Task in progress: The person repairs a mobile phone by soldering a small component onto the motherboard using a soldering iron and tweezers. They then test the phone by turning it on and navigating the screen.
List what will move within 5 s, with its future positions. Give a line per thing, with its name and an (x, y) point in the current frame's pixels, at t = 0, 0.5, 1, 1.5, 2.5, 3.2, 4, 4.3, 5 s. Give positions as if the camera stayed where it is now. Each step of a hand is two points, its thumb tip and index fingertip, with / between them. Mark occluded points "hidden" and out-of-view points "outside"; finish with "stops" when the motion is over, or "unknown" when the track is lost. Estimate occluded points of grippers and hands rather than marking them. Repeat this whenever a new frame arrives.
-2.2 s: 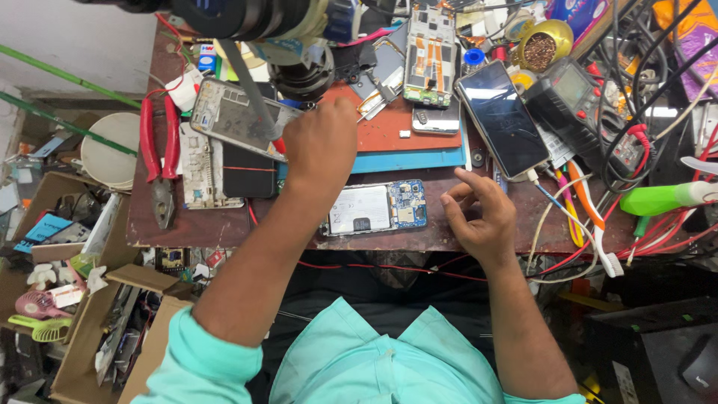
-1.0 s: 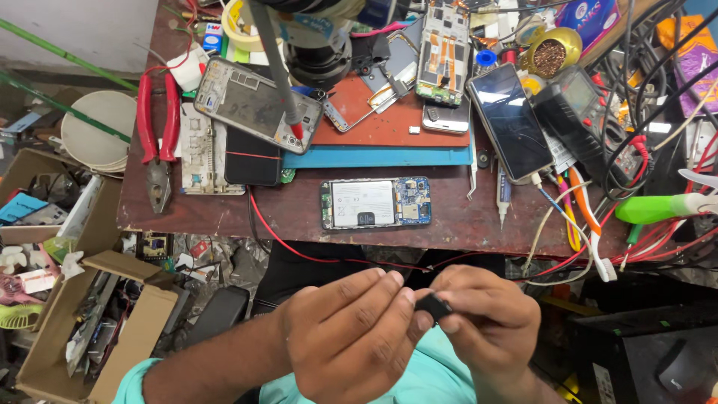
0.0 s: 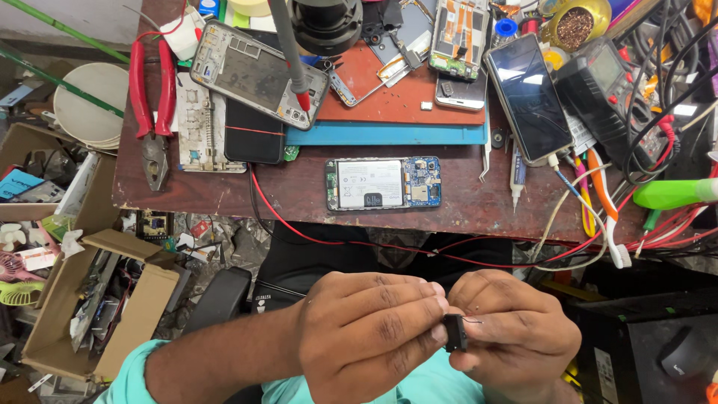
small black plastic speaker housing: (454, 332) (450, 227) (455, 253) (462, 282) hidden (414, 174) (427, 138) (433, 139) (433, 148)
left hand: (453, 336)/(432, 324) (448, 253)/(439, 212) (442, 268)/(453, 237) (459, 293)/(462, 261) (406, 221)/(428, 208) (407, 179)/(404, 169) (416, 141)/(420, 136) (419, 135)/(428, 131) (411, 140)/(423, 138)
right hand: (453, 366)/(460, 317) (465, 229)/(471, 219) (463, 262)/(463, 250) (459, 292)/(470, 277) (503, 174)/(505, 149) (484, 238)/(486, 224) (482, 221)/(484, 203) (482, 175)/(486, 168) (447, 156)/(454, 144)

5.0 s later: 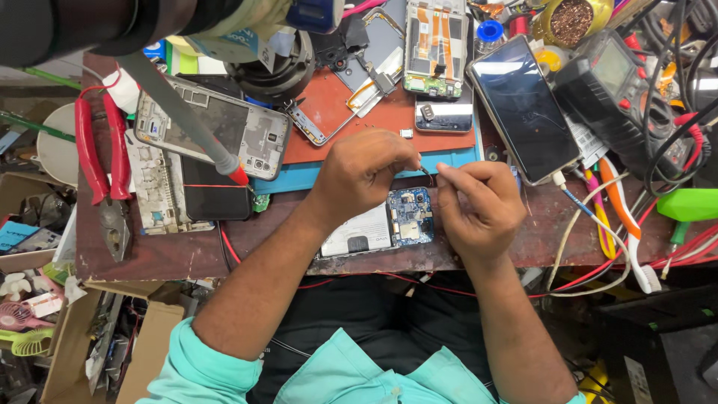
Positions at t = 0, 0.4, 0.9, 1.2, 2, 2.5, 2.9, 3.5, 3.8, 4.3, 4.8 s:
small black plastic speaker housing: (423, 169) (425, 175) (425, 171) (430, 178) (429, 181) hidden hidden hidden hidden hidden (401, 135)
small steel scalpel blade: hidden (432, 178) (435, 175) (437, 172) (429, 177) (424, 180) (422, 183) (426, 184) (424, 183) (427, 182) (439, 195)
left hand: (398, 162)/(410, 160) (397, 164)/(409, 163) (396, 164)/(410, 159) (397, 169)/(414, 165) (406, 176)/(414, 173) (395, 172)/(410, 170) (405, 176)/(405, 176) (408, 189)/(408, 185) (412, 188)/(406, 187) (421, 196)/(407, 194) (376, 143)/(399, 113)
right hand: (440, 175)/(446, 164) (432, 187)/(445, 175) (447, 170)/(454, 168) (443, 181)/(449, 171) (436, 188)/(444, 176) (436, 195)/(440, 180) (433, 197)/(435, 181) (436, 196)/(441, 181) (436, 195)/(440, 182) (437, 192)/(442, 179) (489, 192)/(497, 178)

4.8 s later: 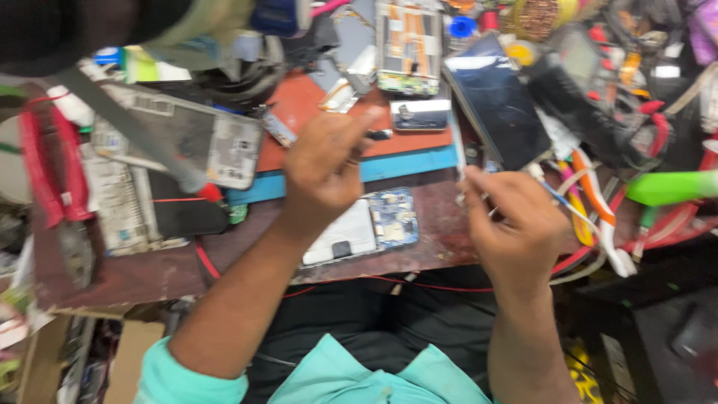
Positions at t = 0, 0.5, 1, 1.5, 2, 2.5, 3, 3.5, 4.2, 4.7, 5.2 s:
small black plastic speaker housing: (378, 135) (357, 116) hidden hidden hidden (398, 147) (377, 145) (382, 149) (383, 161) (379, 165) (375, 166)
small steel scalpel blade: (420, 193) (434, 205) (434, 205) (434, 205) (434, 205) (434, 205) hidden hidden hidden hidden hidden
blue-handled cutters: hidden hidden hidden hidden (427, 28) (527, 175) (414, 194) (395, 206) (398, 213) stops
left hand: (353, 144)/(375, 112) (349, 118)/(349, 105) (393, 159)/(404, 147) (388, 162)/(404, 151) (388, 145)/(398, 137) (389, 155)/(396, 138) (367, 139)/(383, 138) (377, 148)/(395, 142) (360, 162)/(397, 149) (361, 159)/(393, 153) (357, 160)/(390, 152)
right hand: (469, 187)/(475, 173) (506, 191)/(510, 182) (431, 146)/(434, 130) (311, 86)/(324, 90) outside (547, 129)/(502, 115) (423, 183)/(404, 158) (408, 197)/(382, 178) (410, 200)/(387, 182) (404, 200)/(381, 188) (397, 201)/(378, 184)

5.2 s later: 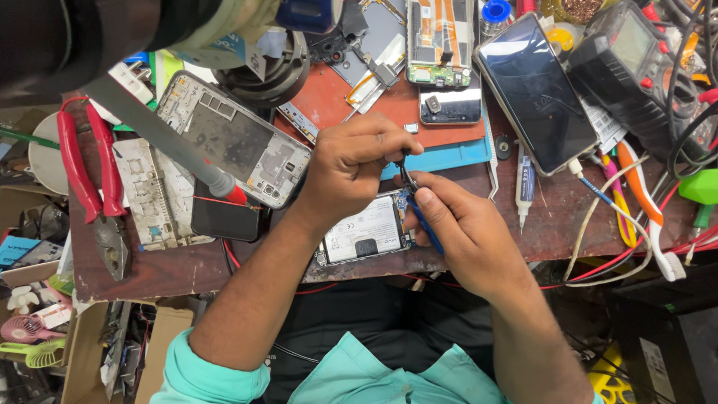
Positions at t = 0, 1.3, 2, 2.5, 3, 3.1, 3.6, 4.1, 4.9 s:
small black plastic speaker housing: (401, 160) (411, 154) (418, 143) (415, 135) (415, 128) (414, 128) (406, 123) (422, 145) (424, 158)
blue-handled cutters: (420, 211) (433, 197) (456, 153) (454, 143) (455, 134) (454, 132) (446, 134) (462, 144) (463, 155)
left hand: (382, 155)/(417, 146) (398, 140)/(406, 137) (402, 148)/(408, 123) (403, 143)/(408, 122) (404, 136)/(408, 118) (403, 135)/(408, 117) (399, 124)/(393, 106) (411, 153)/(423, 132) (420, 188)/(421, 148)
right hand: (423, 197)/(402, 179) (420, 191)/(423, 159) (419, 164)/(433, 118) (415, 158)/(425, 118) (416, 152)/(423, 110) (417, 151)/(421, 113) (414, 132)/(420, 97) (421, 148)/(434, 118) (426, 161)/(436, 131)

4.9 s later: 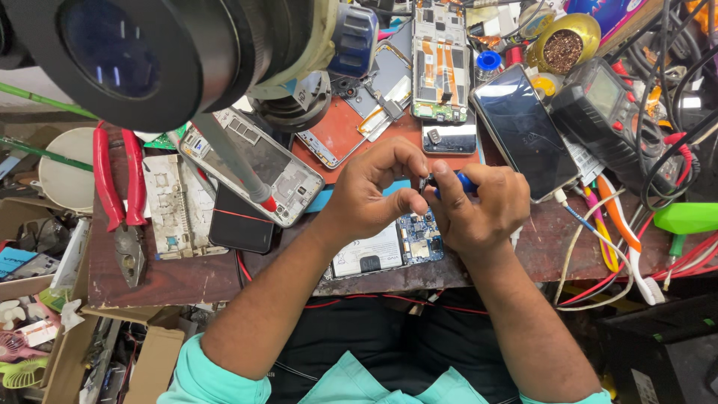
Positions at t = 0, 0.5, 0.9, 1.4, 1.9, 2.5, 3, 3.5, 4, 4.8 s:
small black plastic speaker housing: (424, 184) (422, 186) (426, 180) (455, 232) (465, 259) (447, 197) (451, 195) (432, 196) (430, 198) (421, 206)
blue-handled cutters: (460, 182) (463, 186) (468, 182) (492, 221) (501, 244) (497, 208) (501, 220) (472, 223) (452, 228) (443, 235)
left hand: (420, 211)/(421, 175) (427, 216)/(421, 178) (435, 205)/(420, 172) (455, 254)/(449, 211) (461, 273)/(473, 239) (445, 211)/(443, 184) (445, 208)/(443, 177) (419, 194)/(422, 183) (416, 195)/(419, 184) (409, 199)/(420, 194)
right hand: (426, 186)/(436, 160) (431, 187)/(438, 162) (434, 179)/(443, 154) (462, 216)/(478, 209) (483, 241)/(505, 239) (459, 203)/(497, 163) (460, 209)/(517, 175) (443, 214)/(457, 182) (423, 224)/(436, 183) (419, 235)/(440, 217)

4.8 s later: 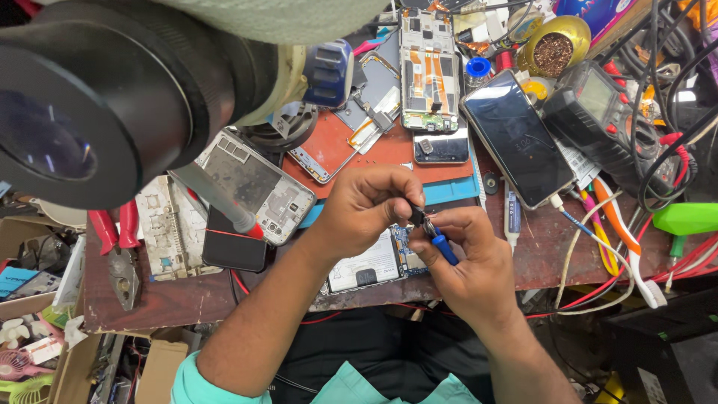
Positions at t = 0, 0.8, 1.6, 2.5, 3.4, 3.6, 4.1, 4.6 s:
small black plastic speaker housing: (416, 214) (430, 185) (424, 181) (442, 175) (447, 173) (445, 179) (453, 180) (490, 169)
blue-handled cutters: (440, 242) (454, 221) (442, 220) (453, 216) (465, 209) (467, 212) (479, 211) (513, 204)
small silver speaker component: hidden hidden hidden (425, 174) (430, 169) (427, 185) (432, 189) (434, 194)
left hand: (404, 209)/(416, 203) (435, 209)/(431, 162) (423, 191)/(420, 160) (409, 180)/(427, 164) (427, 184)/(429, 154) (422, 188)/(434, 168) (418, 200)/(420, 191) (424, 209)/(423, 203)
right hand: (416, 243)/(437, 224) (432, 213)/(450, 200) (425, 217)/(441, 199) (435, 209)/(443, 201) (444, 204)/(459, 194) (447, 209)/(463, 196) (457, 214)/(468, 202) (486, 197)/(504, 186)

